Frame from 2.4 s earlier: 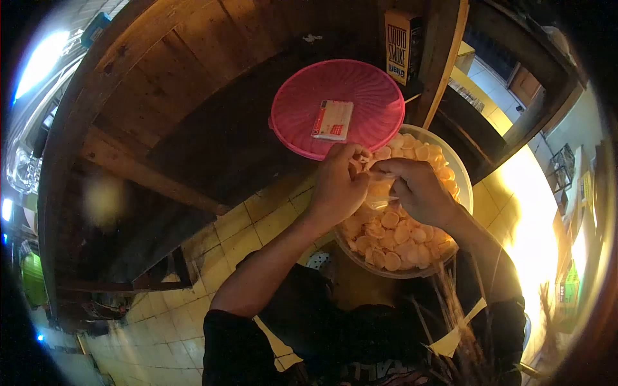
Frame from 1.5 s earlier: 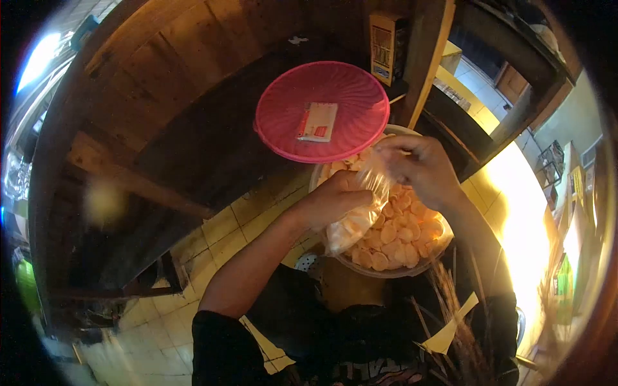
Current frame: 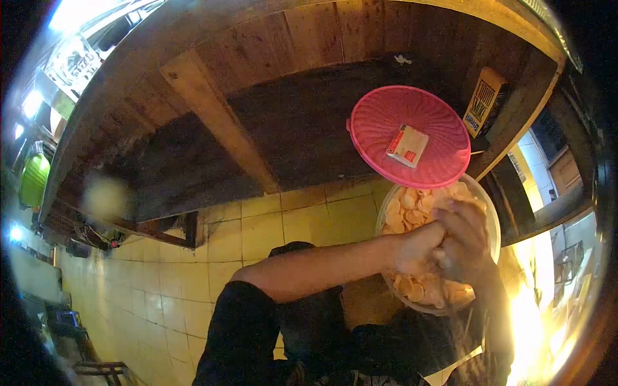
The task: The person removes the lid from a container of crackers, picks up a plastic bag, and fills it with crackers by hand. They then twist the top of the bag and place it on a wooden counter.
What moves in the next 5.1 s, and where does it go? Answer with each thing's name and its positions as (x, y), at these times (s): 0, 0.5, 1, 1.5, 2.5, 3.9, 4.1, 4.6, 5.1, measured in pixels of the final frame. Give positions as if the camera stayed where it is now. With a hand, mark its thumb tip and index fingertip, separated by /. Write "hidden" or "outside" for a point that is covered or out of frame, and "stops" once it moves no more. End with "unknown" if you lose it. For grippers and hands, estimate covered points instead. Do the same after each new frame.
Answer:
clear plastic bag of crackers: (439, 265) (427, 171) (439, 168) (473, 197) (466, 231) (468, 224) (465, 238) (468, 254) (454, 234)
left hand: (464, 219)/(480, 238) (456, 188)/(462, 192) (463, 193)/(456, 215) (466, 208)/(461, 226) (460, 224)/(455, 215) (465, 221)/(473, 206) (458, 221)/(467, 209) (467, 230)/(473, 218) (455, 221)/(459, 210)
right hand: (445, 235)/(450, 230) (456, 228)/(461, 231) (485, 205)/(473, 225) (471, 224)/(476, 223) (472, 211)/(473, 207) (471, 218)/(475, 202) (465, 224)/(468, 209) (476, 226)/(481, 218) (463, 219)/(465, 207)

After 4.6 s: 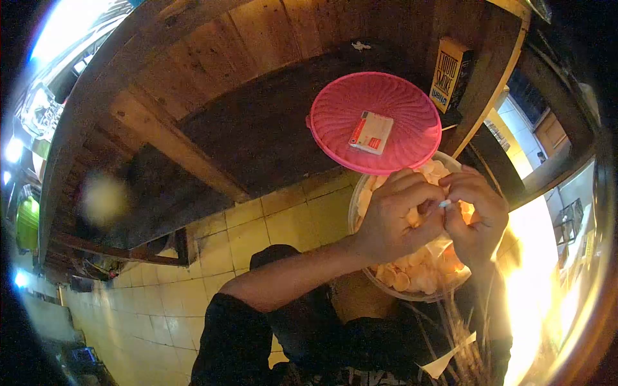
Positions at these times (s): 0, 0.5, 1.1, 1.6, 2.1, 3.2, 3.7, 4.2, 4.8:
clear plastic bag of crackers: (439, 239) (424, 218) (420, 225) (414, 221) (416, 223) (427, 220) (423, 225) (404, 233) (401, 245)
left hand: (434, 214)/(440, 200) (423, 205)/(424, 192) (421, 220)/(420, 209) (416, 197)/(412, 188) (417, 202)/(422, 193) (423, 208)/(430, 192) (418, 218)/(421, 206) (405, 220)/(405, 211) (410, 230)/(408, 224)
right hand: (445, 208)/(449, 198) (433, 201)/(433, 187) (431, 214)/(427, 199) (423, 201)/(426, 196) (430, 205)/(435, 198) (440, 202)/(445, 202) (431, 204)/(433, 204) (417, 212)/(420, 205) (417, 215)/(422, 208)

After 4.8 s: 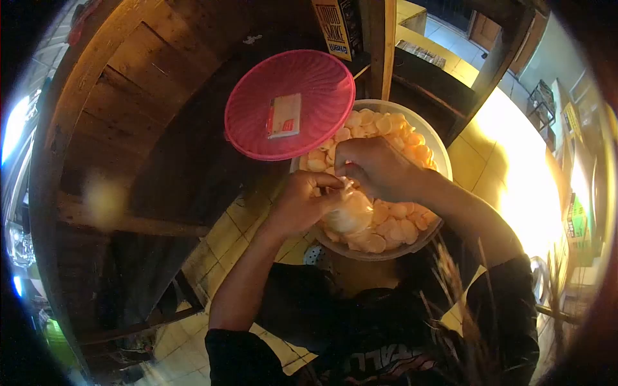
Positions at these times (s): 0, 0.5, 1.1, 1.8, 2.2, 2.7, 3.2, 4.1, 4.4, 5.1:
clear plastic bag of crackers: (349, 210) (204, 92) stops
clear plastic bag: hidden hidden hidden hidden hidden hidden (318, 135) (348, 162) (328, 162) (302, 149)
red and white pack of plastic bags: (284, 116) (284, 116) (287, 119) (309, 133) (311, 133) (318, 135) (302, 128) (281, 120) stops
left hand: (346, 193)/(345, 188) (254, 147)/(253, 130) (271, 132)/(267, 127) (293, 142)/(298, 136) (313, 154)/(315, 144) (322, 153)/(323, 145) (293, 132)/(288, 131) (307, 152)/(314, 151) (318, 153)/(310, 156) (276, 147)/(281, 142)
right hand: (348, 175)/(347, 166) (383, 197)/(376, 194) (377, 323)/(362, 333) (331, 170)/(323, 157) (332, 156)/(324, 142) (337, 149)/(332, 146) (340, 132)/(343, 133) (361, 130)/(362, 122) (330, 168)/(342, 157) (342, 178)/(335, 159)

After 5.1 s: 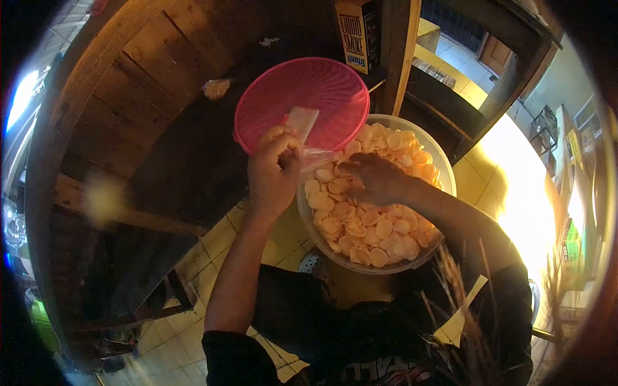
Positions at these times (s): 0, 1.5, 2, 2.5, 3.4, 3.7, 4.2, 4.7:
clear plastic bag: (317, 159) (318, 169) (343, 177) (327, 175) (344, 183) (349, 189) (352, 186) (325, 178)
left hand: (290, 154)/(296, 150) (346, 183)/(349, 155) (356, 187)/(350, 147) (318, 159)/(324, 153) (365, 196)/(355, 157) (360, 199)/(366, 169) (353, 191)/(356, 174) (314, 162)/(320, 157)
right hand: (350, 191)/(345, 171) (361, 175)/(355, 176) (359, 178)/(349, 142) (379, 229)/(365, 208) (356, 188)/(349, 169) (358, 175)/(360, 143) (361, 199)/(349, 150) (360, 215)/(348, 194)

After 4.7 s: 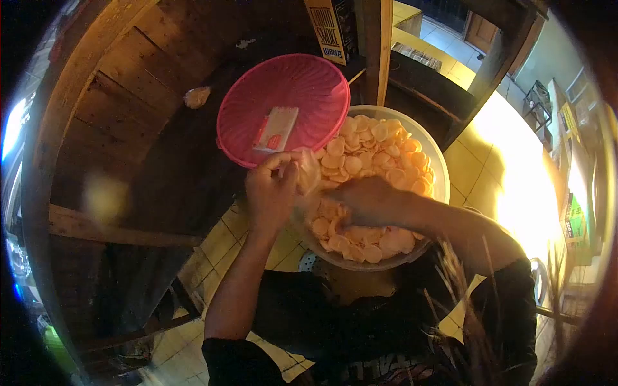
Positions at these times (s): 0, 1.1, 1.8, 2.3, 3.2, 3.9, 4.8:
clear plastic bag: (306, 179) (335, 188) (335, 186) (329, 191) (327, 205) (314, 194) (343, 212)
left hand: (293, 163)/(300, 157) (336, 182)/(341, 165) (332, 196)/(332, 176) (325, 198)/(330, 186) (316, 213)/(313, 182) (309, 185)/(310, 166) (331, 191)/(344, 189)
right hand: (349, 212)/(334, 191) (349, 189)/(344, 179) (348, 182)/(345, 158) (389, 211)/(372, 186) (346, 200)/(340, 180) (335, 205)/(317, 185) (336, 195)/(332, 177)

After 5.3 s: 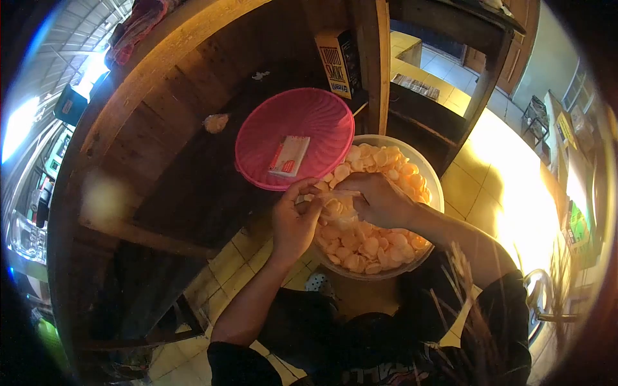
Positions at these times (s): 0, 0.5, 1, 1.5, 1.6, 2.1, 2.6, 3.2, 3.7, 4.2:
clear plastic bag: (338, 210) (339, 220) (345, 246) (334, 225) (332, 227) (334, 234) (345, 242) (361, 255) (275, 188) (279, 181)
left hand: (318, 200)/(318, 182) (338, 211)/(324, 180) (350, 236)/(357, 236) (338, 217)/(343, 213) (334, 213)/(342, 211) (337, 218)/(343, 212) (348, 222)/(355, 214) (352, 218)/(378, 227) (306, 192)/(326, 199) (316, 192)/(330, 197)
right hand: (349, 201)/(338, 191) (338, 219)/(339, 210) (351, 195)/(343, 189) (343, 195)/(333, 154) (345, 201)/(334, 167) (347, 197)/(345, 190) (343, 226)/(322, 208) (342, 239)/(335, 217) (335, 218)/(343, 209) (360, 178)/(352, 199)

